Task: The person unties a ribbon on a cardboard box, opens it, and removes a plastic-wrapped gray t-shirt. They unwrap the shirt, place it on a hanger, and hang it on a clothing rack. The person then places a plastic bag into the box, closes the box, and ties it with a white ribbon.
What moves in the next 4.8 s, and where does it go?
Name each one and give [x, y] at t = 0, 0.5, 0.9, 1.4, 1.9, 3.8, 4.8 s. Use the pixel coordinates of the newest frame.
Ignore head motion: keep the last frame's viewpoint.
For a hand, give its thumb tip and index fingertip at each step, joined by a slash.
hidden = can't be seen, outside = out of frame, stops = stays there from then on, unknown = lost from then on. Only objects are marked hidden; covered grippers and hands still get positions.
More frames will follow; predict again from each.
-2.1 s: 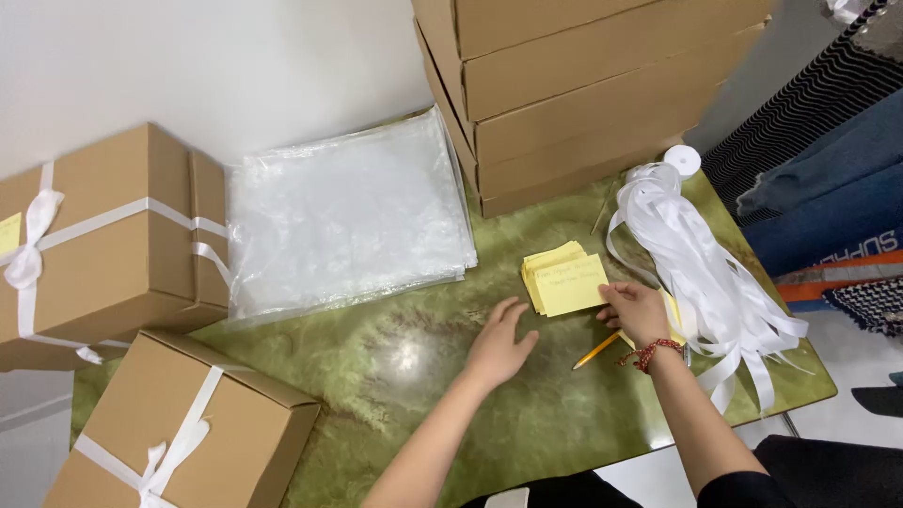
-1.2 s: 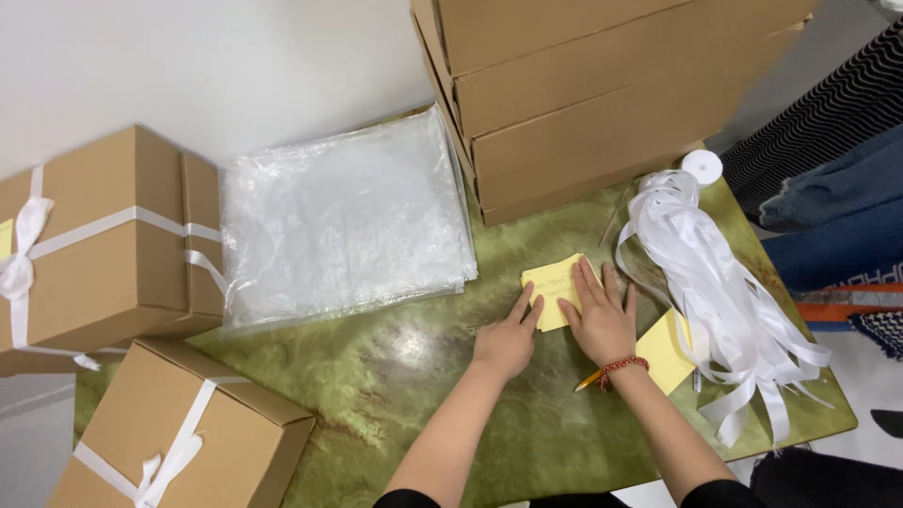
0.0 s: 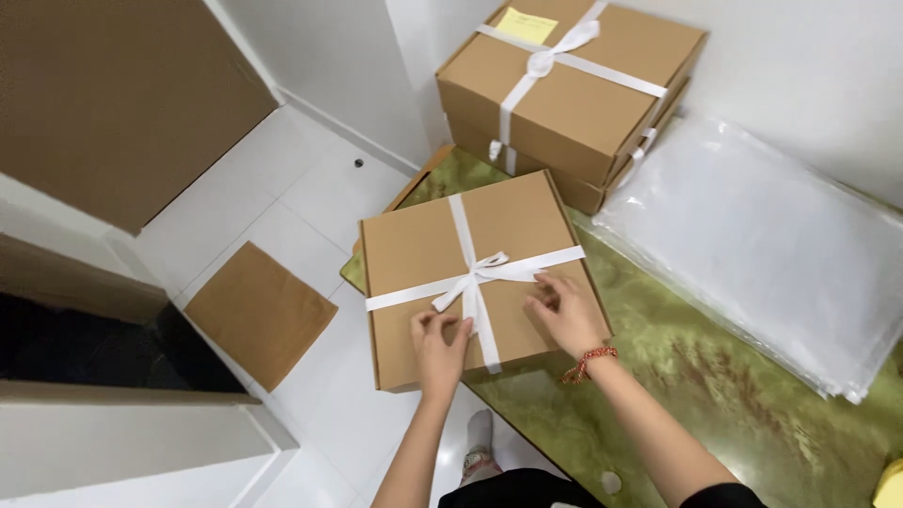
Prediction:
brown cardboard mailer box: [480, 278] [480, 278] [480, 278] [480, 278] [480, 278] [481, 294] [491, 318]
white satin ribbon: [474, 277] [478, 275] [489, 289] [493, 292] [525, 298] [389, 263] [389, 263]
left hand: [470, 322]/[455, 323] [474, 318]/[467, 325] [441, 332]/[438, 336] [330, 332]/[342, 351] [491, 292]/[492, 281] [516, 437]/[555, 431] [586, 235]/[587, 217]
right hand: [525, 300]/[534, 277] [525, 285]/[529, 284] [561, 289]/[565, 290] [697, 287]/[701, 286] [544, 305]/[535, 298] [600, 323]/[600, 325] [596, 335]/[597, 321]

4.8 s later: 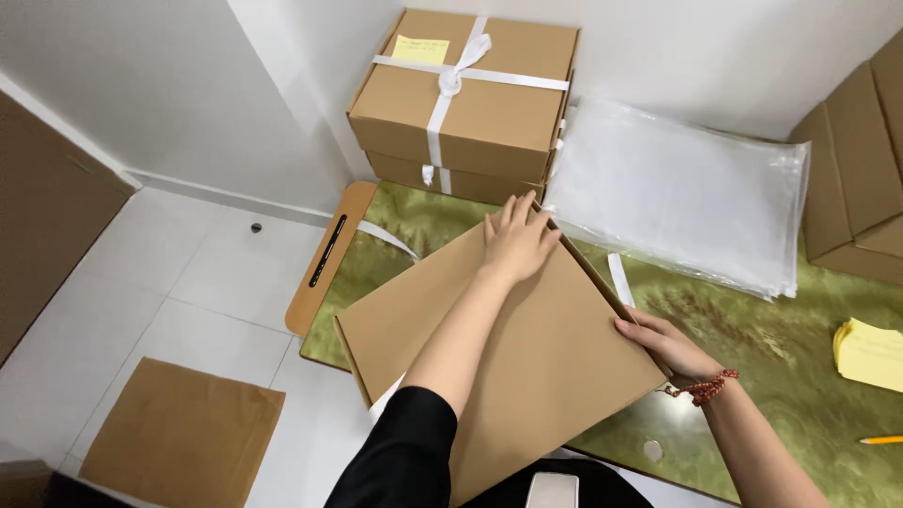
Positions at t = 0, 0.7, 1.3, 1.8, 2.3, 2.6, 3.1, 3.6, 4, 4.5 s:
brown cardboard mailer box: [501, 346] [642, 299] [647, 299] [628, 294] [638, 335] [616, 375] stops
white satin ribbon: [388, 240] [428, 261] [434, 292] [431, 369] outside outside outside outside outside outside
left hand: [558, 233]/[549, 216] [340, 233]/[335, 227] [469, 335]/[469, 288] [449, 397]/[448, 406] outside outside/[519, 503] outside outside outside outside
right hand: [609, 324]/[598, 310] [781, 341]/[754, 340] [787, 352]/[763, 350] [749, 328]/[726, 321] [725, 356]/[712, 349] [706, 402]/[727, 369] [535, 436]/[534, 421] outside outside outside

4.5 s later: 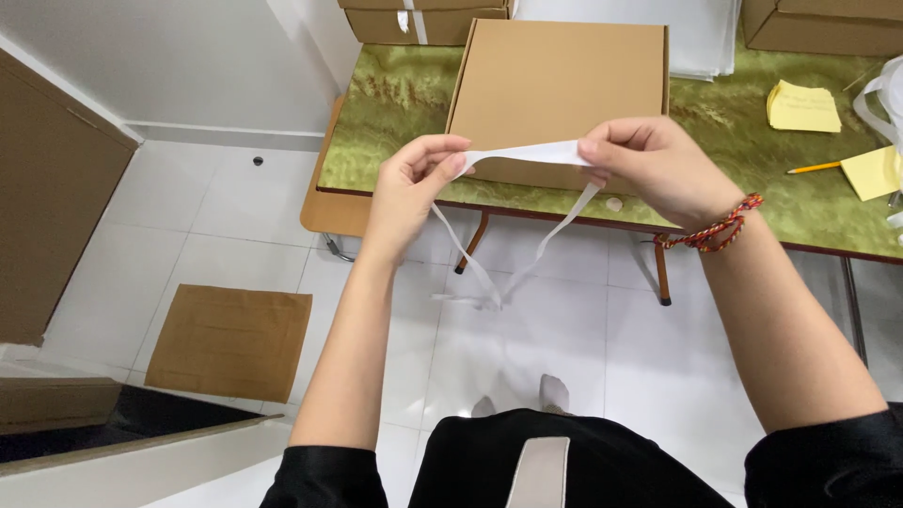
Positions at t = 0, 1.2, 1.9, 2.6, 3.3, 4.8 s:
white satin ribbon: [522, 154] [559, 179] [515, 135] [555, 135] [565, 133] [510, 225]
left hand: [468, 157]/[470, 138] [560, 185]/[564, 185] [474, 97]/[478, 69] [527, 117]/[550, 105] [542, 139]/[583, 143] [397, 146]/[411, 141]
right hand: [584, 148]/[580, 164] [617, 169]/[630, 171] [556, 180]/[549, 191] [570, 107]/[556, 104] [578, 83]/[549, 98] [605, 289]/[591, 293]

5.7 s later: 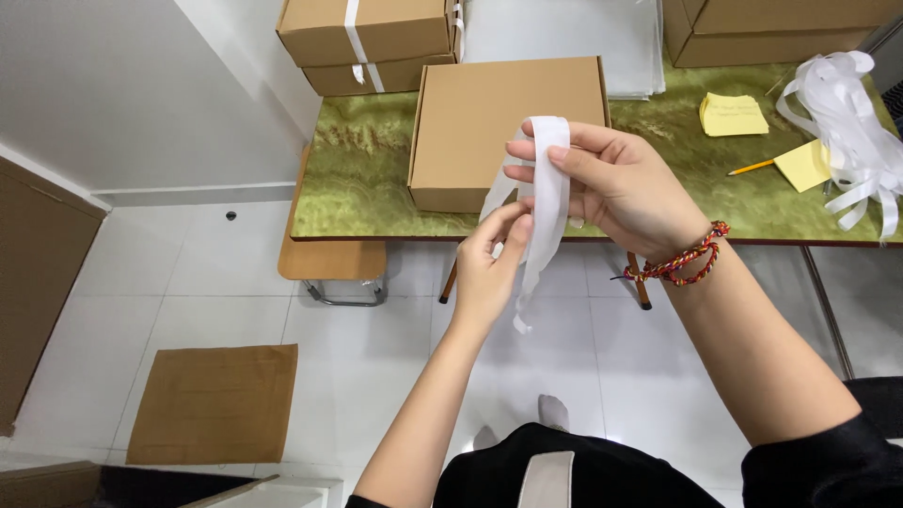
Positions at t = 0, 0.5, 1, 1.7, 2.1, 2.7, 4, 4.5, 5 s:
white satin ribbon: [545, 190] [556, 209] [531, 255] [556, 209] [572, 204] [689, 238] outside [872, 113] [863, 123]
left hand: [527, 218]/[538, 205] [544, 270]/[556, 288] [524, 279]/[535, 296] [542, 306]/[532, 279] [524, 268]/[528, 267] [680, 190]/[742, 143] outside [866, 37]/[826, 38] [806, 136]/[803, 141]
right hand: [555, 152]/[525, 132] [589, 134]/[572, 122] [553, 207]/[538, 198] [589, 131]/[556, 130] [590, 146]/[553, 148] [697, 186]/[670, 189] outside [855, 172]/[866, 163] [859, 154]/[884, 146]

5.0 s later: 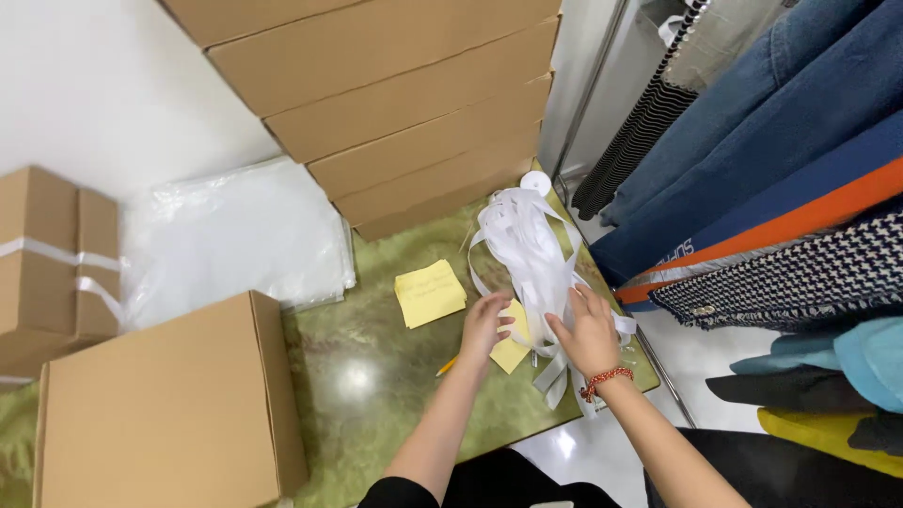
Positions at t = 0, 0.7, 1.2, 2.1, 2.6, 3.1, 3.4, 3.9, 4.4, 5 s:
brown cardboard mailer box: [167, 412] [167, 412] [195, 408] [149, 484] [136, 498] [72, 474] [96, 456] stops
clear plastic zip bag: hidden hidden hidden hidden hidden [134, 470] [134, 470] [137, 475] [64, 491] outside
rolled gray t-shirt: hidden hidden hidden hidden hidden [50, 481] [50, 481] [95, 465] [19, 504] outside
left hand: [501, 299]/[506, 295] [314, 486]/[316, 471] outside outside outside outside outside outside outside outside
right hand: [547, 315]/[570, 291] [357, 449]/[361, 423] [288, 424]/[298, 396] [219, 439]/[257, 421] [241, 442]/[266, 407] [210, 442]/[220, 414] [143, 431]/[117, 408] [227, 475]/[170, 432] [138, 453]/[117, 406] [37, 419]/[40, 389]

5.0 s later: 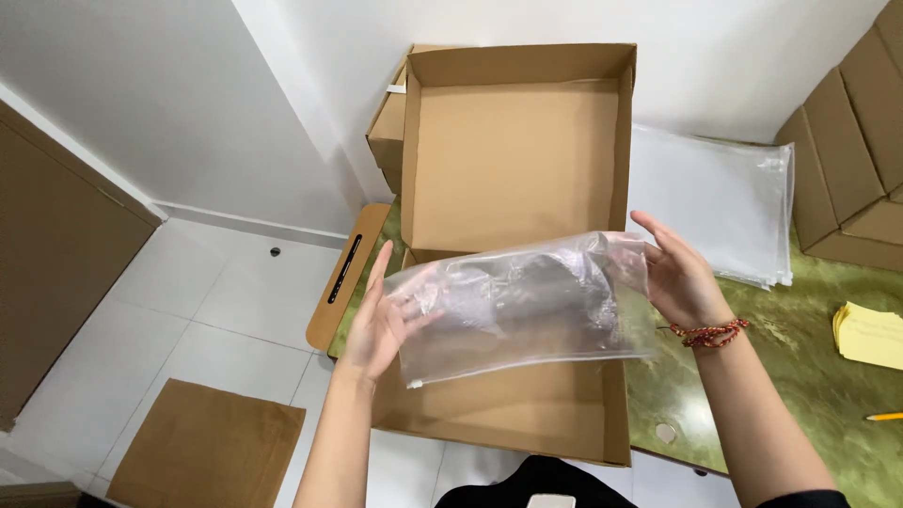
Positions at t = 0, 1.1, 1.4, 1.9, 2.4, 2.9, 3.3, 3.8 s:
clear plastic zip bag: [519, 310] [544, 347] [604, 375] [587, 376] [566, 387] [586, 377] [591, 378] [567, 413]
rolled gray t-shirt: [508, 294] [510, 380] [470, 394] [520, 397] [487, 399] [529, 405] [526, 408] [497, 402]
left hand: [378, 275]/[386, 243] [386, 355]/[403, 336] [410, 385]/[423, 364] [405, 413]/[401, 425] [359, 420]/[357, 432] [433, 420]/[476, 421] [402, 428]/[483, 414] [455, 424]/[471, 410]
right hand: [659, 234]/[635, 214] [756, 357]/[776, 300] [467, 419]/[446, 399] [409, 418]/[406, 412] [770, 348]/[768, 357] [764, 352]/[761, 350] [759, 345]/[761, 342] [520, 472]/[527, 435]

